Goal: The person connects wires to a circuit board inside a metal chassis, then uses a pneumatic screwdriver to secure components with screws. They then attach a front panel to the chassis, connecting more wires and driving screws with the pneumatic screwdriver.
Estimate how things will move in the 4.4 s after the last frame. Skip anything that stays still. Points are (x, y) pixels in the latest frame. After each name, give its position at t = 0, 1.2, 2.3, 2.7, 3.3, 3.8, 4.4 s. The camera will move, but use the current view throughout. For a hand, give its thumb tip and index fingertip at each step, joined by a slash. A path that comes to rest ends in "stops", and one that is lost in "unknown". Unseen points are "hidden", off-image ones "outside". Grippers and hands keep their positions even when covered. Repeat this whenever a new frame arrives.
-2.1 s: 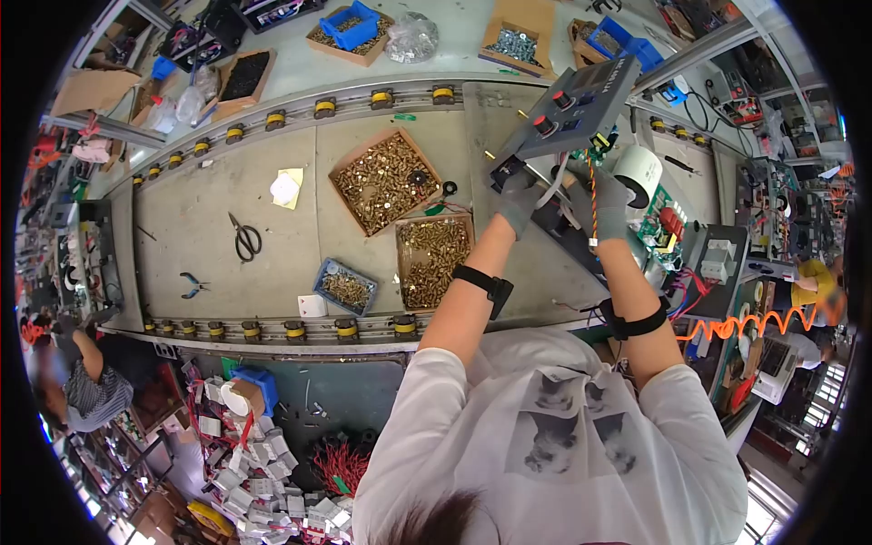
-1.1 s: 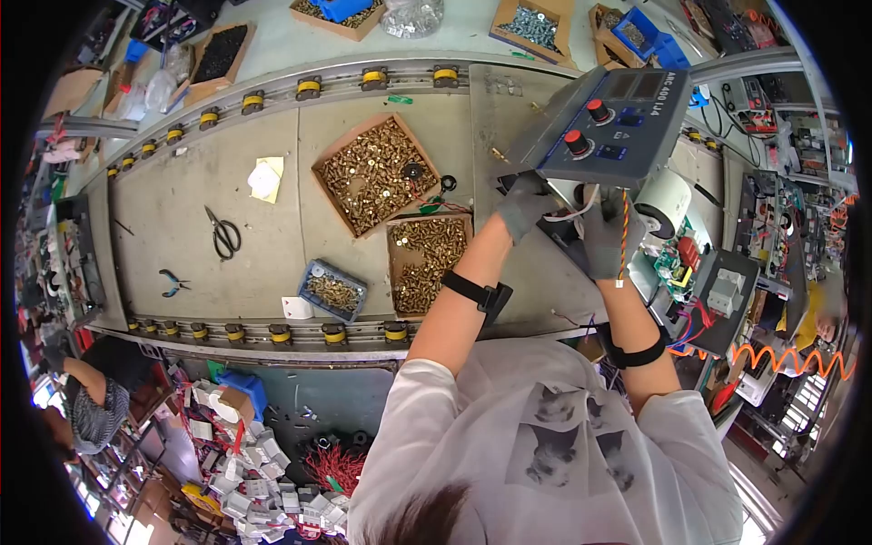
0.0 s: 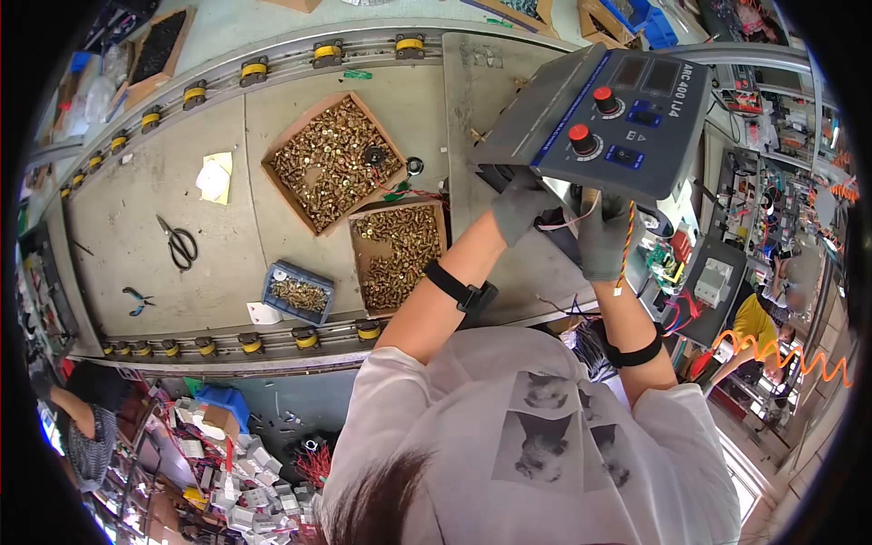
left hand: (563, 197)/(569, 172) (535, 201)/(532, 178) (578, 200)/(550, 175) (574, 175)/(554, 168) (564, 169)/(554, 154) (574, 166)/(548, 161) (566, 175)/(548, 159)
right hand: (594, 186)/(593, 188) (587, 192)/(597, 179) (626, 139)/(616, 118) (636, 151)/(633, 144) (604, 135)/(605, 133) (603, 121)/(609, 114) (592, 121)/(611, 103)

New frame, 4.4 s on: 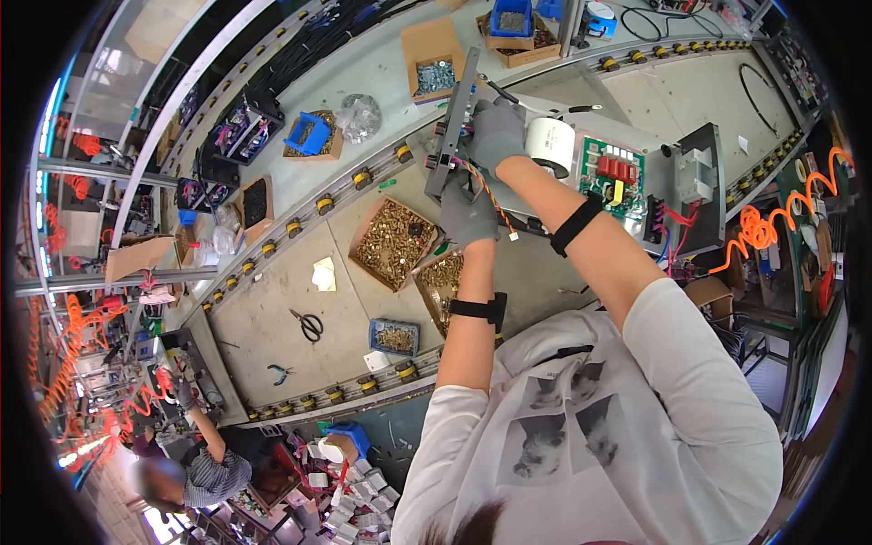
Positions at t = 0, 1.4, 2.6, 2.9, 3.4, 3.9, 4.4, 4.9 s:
twisted orange wire with white connector: (493, 202) (493, 202) (493, 202) (493, 202) (498, 201) (487, 196) (522, 157) (485, 171)
gray ribbon cable: (460, 194) (460, 194) (460, 194) (460, 194) (463, 196) (469, 219) (459, 216) hidden
left hand: (476, 180)/(464, 178) (457, 173)/(436, 167) (464, 176)/(442, 149) (460, 176)/(444, 147) (473, 191)/(435, 179) (486, 234)/(463, 217) (461, 242)/(450, 221) (467, 198)/(471, 186)
right hand: (471, 139)/(480, 118) (470, 136)/(476, 125) (478, 137)/(479, 129) (463, 139)/(476, 121) (490, 191)/(485, 175) (488, 228)/(470, 216) (530, 169)/(515, 164) (500, 187)/(495, 175)

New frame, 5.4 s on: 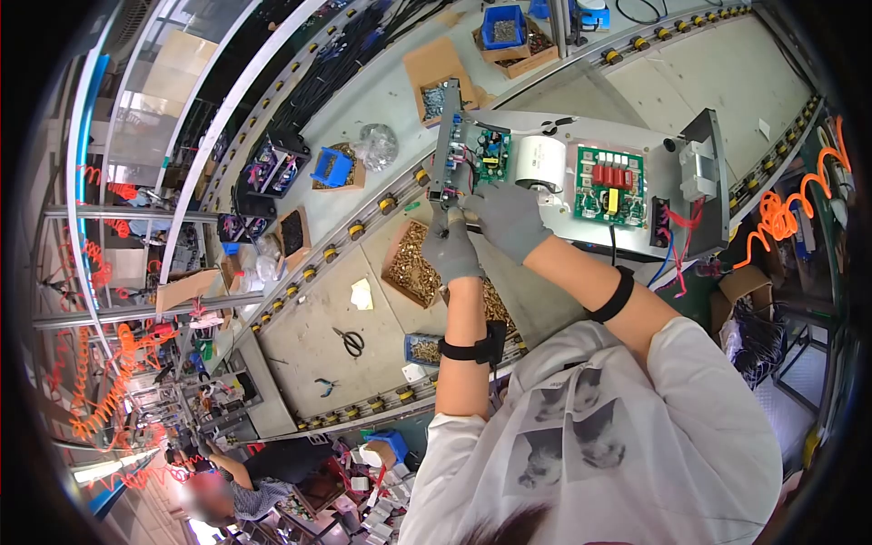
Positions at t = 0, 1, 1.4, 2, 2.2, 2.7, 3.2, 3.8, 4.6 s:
left hand: (455, 212)/(464, 214) (450, 200)/(425, 185) (443, 206)/(432, 183) (448, 204)/(431, 192) (449, 204)/(430, 190) (448, 203)/(432, 190) (450, 198)/(429, 182) (447, 205)/(427, 183) (445, 207)/(417, 190)
right hand: (477, 215)/(469, 202) (475, 176)/(474, 166) (472, 173)/(473, 166) (469, 170)/(472, 169) (472, 171)/(474, 172) (471, 176)/(475, 175) (468, 185)/(473, 178) (465, 183)/(473, 167) (467, 193)/(468, 174)

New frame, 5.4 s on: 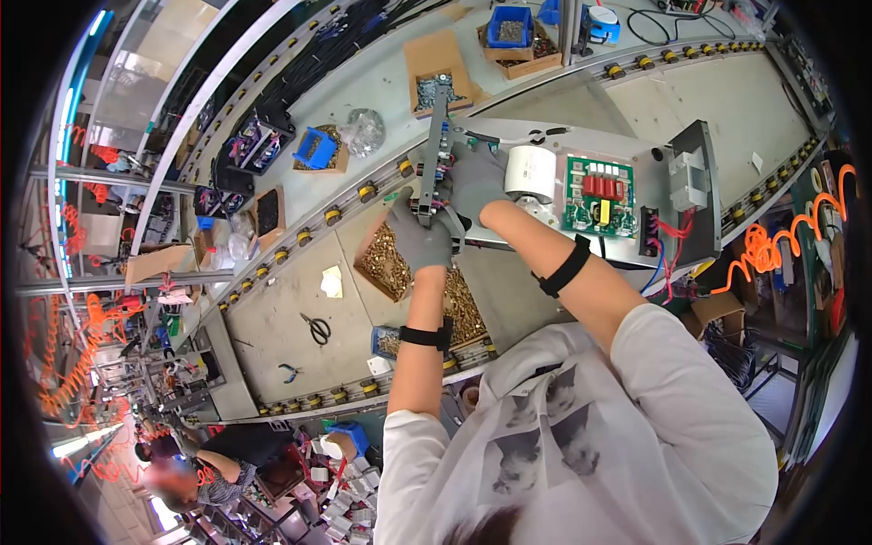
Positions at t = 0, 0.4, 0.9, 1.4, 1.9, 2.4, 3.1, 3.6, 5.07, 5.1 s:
gray ribbon cable: (455, 225) (455, 225) (457, 224) (459, 223) (460, 223) (439, 256) (452, 256) (453, 230) (465, 242) (467, 240)
black sleeved cable: (604, 249) (604, 249) (604, 249) (604, 249) (604, 249) (604, 251) (605, 253) (578, 278) (570, 277) (569, 280)
left hand: (429, 221)/(406, 193) (430, 225)/(404, 198) (445, 211)/(403, 179) (449, 205)/(425, 156) (462, 258)/(453, 241) (475, 258)/(475, 259) (471, 255)/(464, 254) (502, 358)/(499, 362) (480, 270)/(467, 256) (479, 275)/(466, 261)
right hand: (453, 189)/(458, 166) (451, 187)/(460, 165) (459, 199)/(459, 175) (454, 193)/(451, 177) (491, 251)/(480, 230) (492, 271)/(486, 265) (583, 309)/(575, 298) (541, 347)/(526, 340) (567, 334)/(562, 316) (576, 339)/(571, 322)

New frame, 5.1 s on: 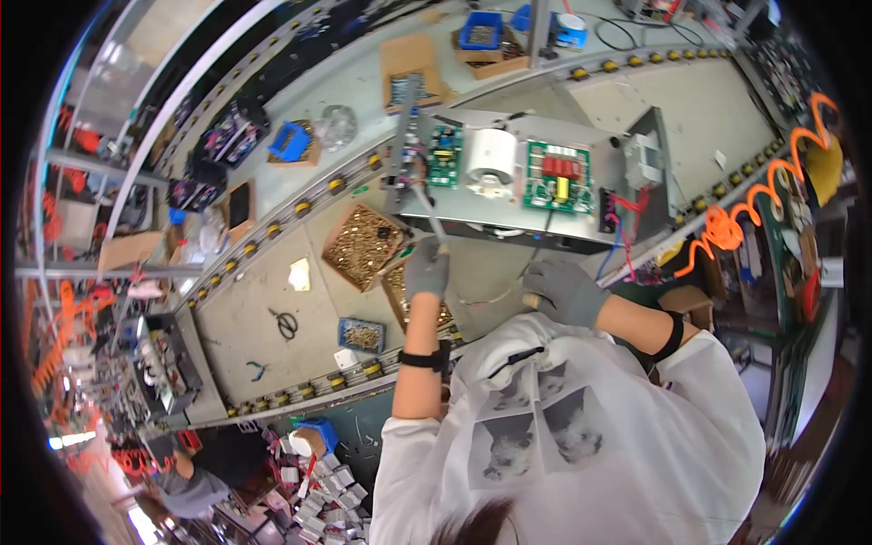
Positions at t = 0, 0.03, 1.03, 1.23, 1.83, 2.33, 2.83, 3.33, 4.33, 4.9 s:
blue wire: (612, 256) (612, 256) (647, 261) (640, 262) (603, 266) (627, 263) (606, 269) (628, 268) (605, 262) (605, 262)
thick red wire: (625, 251) (625, 251) (619, 247) (614, 249) (597, 260) (572, 236) (573, 237) (600, 239) (578, 256) (578, 256)
thin twisted red wire with connector: hidden hidden hidden hidden (620, 253) (627, 249) (620, 246) (628, 278) (633, 262) (633, 262)
left hand: (445, 250)/(432, 239) (444, 255)/(431, 243) (625, 249)/(617, 245) (612, 251)/(610, 249) (566, 292)/(564, 284) (561, 255)/(559, 254) (577, 257)/(576, 252) (580, 274)/(578, 262) (511, 250)/(504, 229) (498, 300)/(490, 285)
right hand: (532, 305)/(525, 288) (541, 310)/(536, 295) (654, 286)/(657, 285) (650, 291)/(654, 285) (594, 284)/(585, 285) (633, 292)/(636, 311) (590, 291)/(577, 296) (615, 307)/(601, 319) (647, 306)/(644, 312) (657, 278)/(664, 272)

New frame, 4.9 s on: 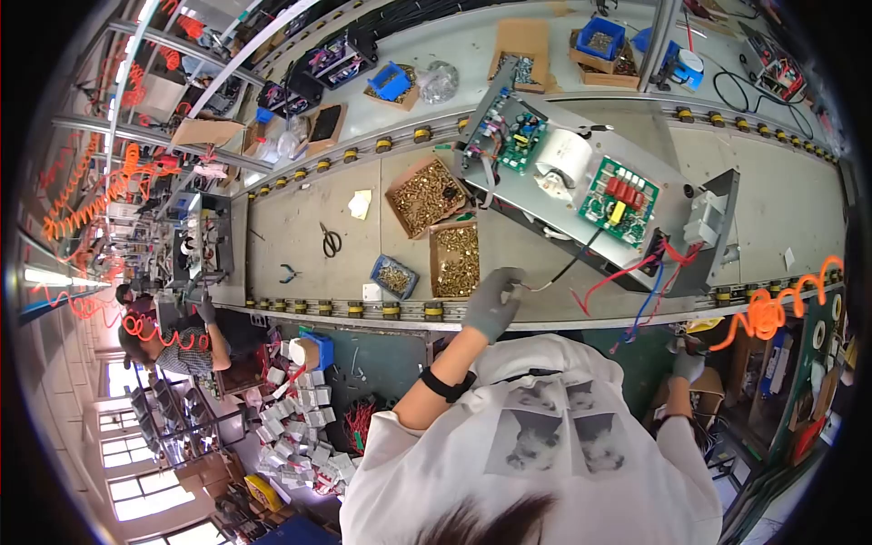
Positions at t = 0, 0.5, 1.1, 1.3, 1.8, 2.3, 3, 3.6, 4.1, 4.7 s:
red and silver pneumatic screwdriver: hidden (589, 357) (510, 318) (517, 306) (503, 290) (496, 296) (497, 299) (498, 299) (498, 300) (504, 305)
small brass screws: hidden hidden hidden hidden hidden hidden hidden (403, 214) (383, 208) hidden
left hand: (520, 291)/(519, 275) (543, 370)/(559, 333) (438, 249)/(437, 235) (395, 240)/(393, 236) (401, 215)/(401, 210) (409, 221)/(409, 215) (407, 223)/(407, 214) (400, 222)/(397, 214) (384, 212)/(383, 203) (414, 218)/(417, 215)
right hand: (680, 343)/(690, 341) (591, 379)/(608, 357) (505, 353)/(519, 327) (506, 343)/(522, 328) (495, 313)/(509, 302) (486, 318)/(505, 307) (488, 317)/(506, 310) (490, 319)/(508, 309) (490, 325)/(508, 315) (494, 329)/(514, 318)

